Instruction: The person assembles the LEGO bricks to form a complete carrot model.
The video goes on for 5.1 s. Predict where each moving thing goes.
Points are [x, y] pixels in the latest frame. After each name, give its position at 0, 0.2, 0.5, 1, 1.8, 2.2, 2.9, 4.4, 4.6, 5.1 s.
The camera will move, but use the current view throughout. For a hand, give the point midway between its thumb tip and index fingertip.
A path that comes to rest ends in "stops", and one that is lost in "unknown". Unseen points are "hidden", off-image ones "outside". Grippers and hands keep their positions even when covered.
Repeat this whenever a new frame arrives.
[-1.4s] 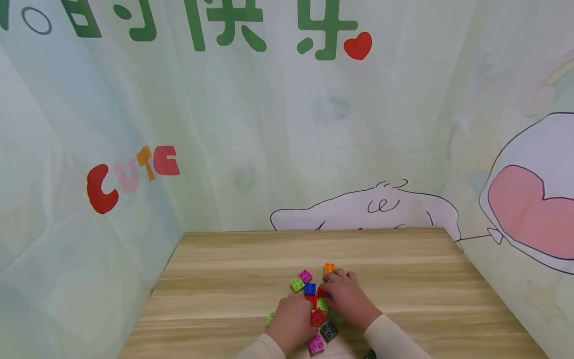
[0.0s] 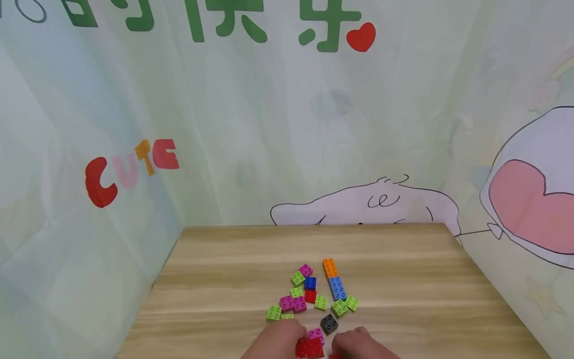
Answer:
long red brick: [309, 348] [305, 352] [298, 329] [320, 332] [323, 332] [324, 333] [326, 332] [320, 334] stops
small red brick: [336, 356] [325, 358] [319, 330] [325, 343] hidden hidden hidden hidden hidden hidden
long light blue brick: [337, 288] [337, 288] [337, 288] [337, 288] [337, 288] [337, 288] [337, 282] [337, 331] stops
magenta square brick: [317, 336] [317, 336] [308, 316] hidden hidden hidden hidden hidden hidden [314, 310]
black square brick: [329, 324] [329, 324] [327, 302] stops
left hand: [301, 352] [296, 356] [288, 336] [306, 337] [307, 336] stops
right hand: [318, 358] [308, 358] [305, 331] [306, 331] [305, 328] [304, 330] [325, 280] [317, 331] [315, 332] [313, 335]

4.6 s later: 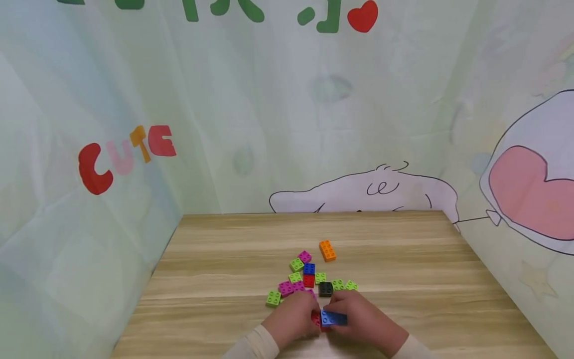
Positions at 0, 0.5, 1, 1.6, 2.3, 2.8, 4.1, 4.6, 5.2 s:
long light blue brick: [334, 318] [334, 318] [343, 321] [346, 323] [339, 314] stops
long orange brick: [327, 250] [327, 250] [330, 252] [329, 256] [313, 305] [314, 314] stops
lime green square brick: [274, 298] [274, 298] hidden hidden hidden hidden [275, 298] [301, 304] [303, 312]
left hand: [308, 325] [309, 322] [319, 256] [314, 249] [302, 305] [301, 318] [268, 299] [293, 305] [299, 313]

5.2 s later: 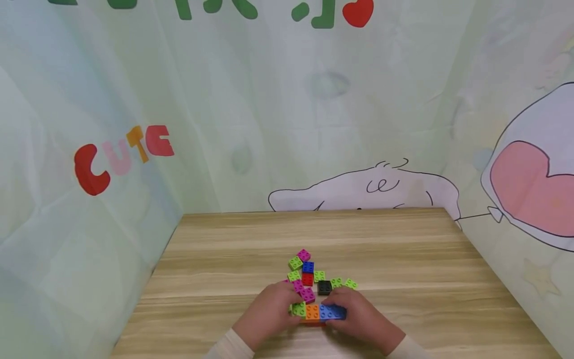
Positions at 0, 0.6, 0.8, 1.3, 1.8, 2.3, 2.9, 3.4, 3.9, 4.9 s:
magenta square brick: [308, 295] [308, 295] [308, 295] [308, 295] [308, 295] [307, 294] [337, 307] stops
left hand: [294, 311] [295, 312] [296, 307] [291, 308] [286, 310] [292, 312] [294, 313] [293, 315] [294, 316] [285, 284]
right hand: [312, 311] [312, 312] [312, 312] [310, 312] [302, 291] [295, 291] [322, 305] [319, 300] [320, 303] [315, 307]

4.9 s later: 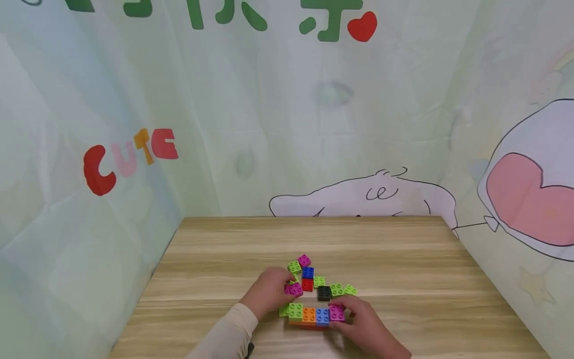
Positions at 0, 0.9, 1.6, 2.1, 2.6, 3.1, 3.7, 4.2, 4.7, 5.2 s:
magenta square brick: [295, 289] [310, 311] stops
black square brick: [324, 293] [324, 293] [324, 293] [324, 293] [329, 282] [331, 295] [324, 306] [329, 297] [324, 308] [324, 307]
left hand: [285, 288] [298, 312] stops
right hand: [315, 311] [315, 311] [315, 311] [308, 290] [309, 280] [313, 293] [311, 307] [315, 296] [313, 304] [309, 303]

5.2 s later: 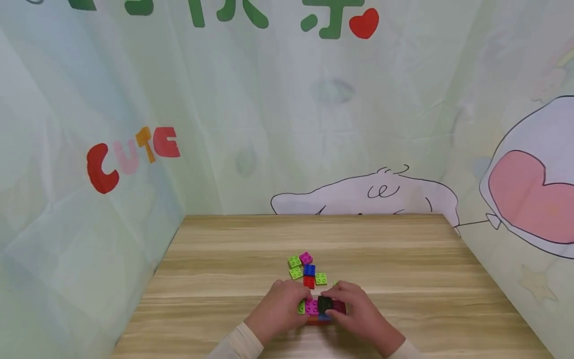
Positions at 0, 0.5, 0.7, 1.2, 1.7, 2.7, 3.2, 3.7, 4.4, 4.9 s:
dark blue square brick: [309, 269] [309, 269] [309, 269] [309, 269] [309, 269] [336, 298] [330, 303] stops
magenta square brick: hidden hidden hidden hidden [282, 284] [282, 284] [282, 284] [282, 284] [284, 288] [297, 285]
left hand: [300, 310] [299, 311] [299, 311] [300, 313] [297, 314] [298, 313] [297, 312] [298, 314] [278, 288] [289, 288]
right hand: [311, 301] [313, 303] [314, 305] [312, 310] [306, 267] [320, 296] [314, 303] stops

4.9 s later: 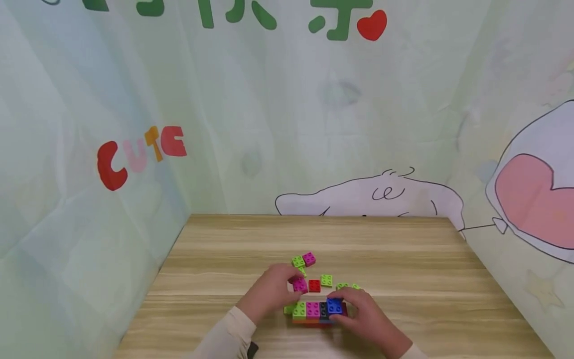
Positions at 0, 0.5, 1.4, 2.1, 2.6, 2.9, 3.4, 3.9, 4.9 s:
magenta square brick: [300, 285] [319, 305] stops
lime green square brick: [298, 262] [298, 262] hidden [300, 259] [303, 299] [306, 304] stops
magenta square brick: [309, 259] [309, 259] [309, 259] [309, 259] [309, 259] [309, 259] [309, 259] [309, 259] [325, 265]
left hand: [292, 287] [312, 308] [304, 275] [291, 258] [295, 297] [299, 304] [299, 308] [293, 309] [294, 312]
right hand: [317, 304] [313, 304] [315, 304] [315, 304] [315, 304] [315, 304] [315, 304] [322, 271] [310, 265]

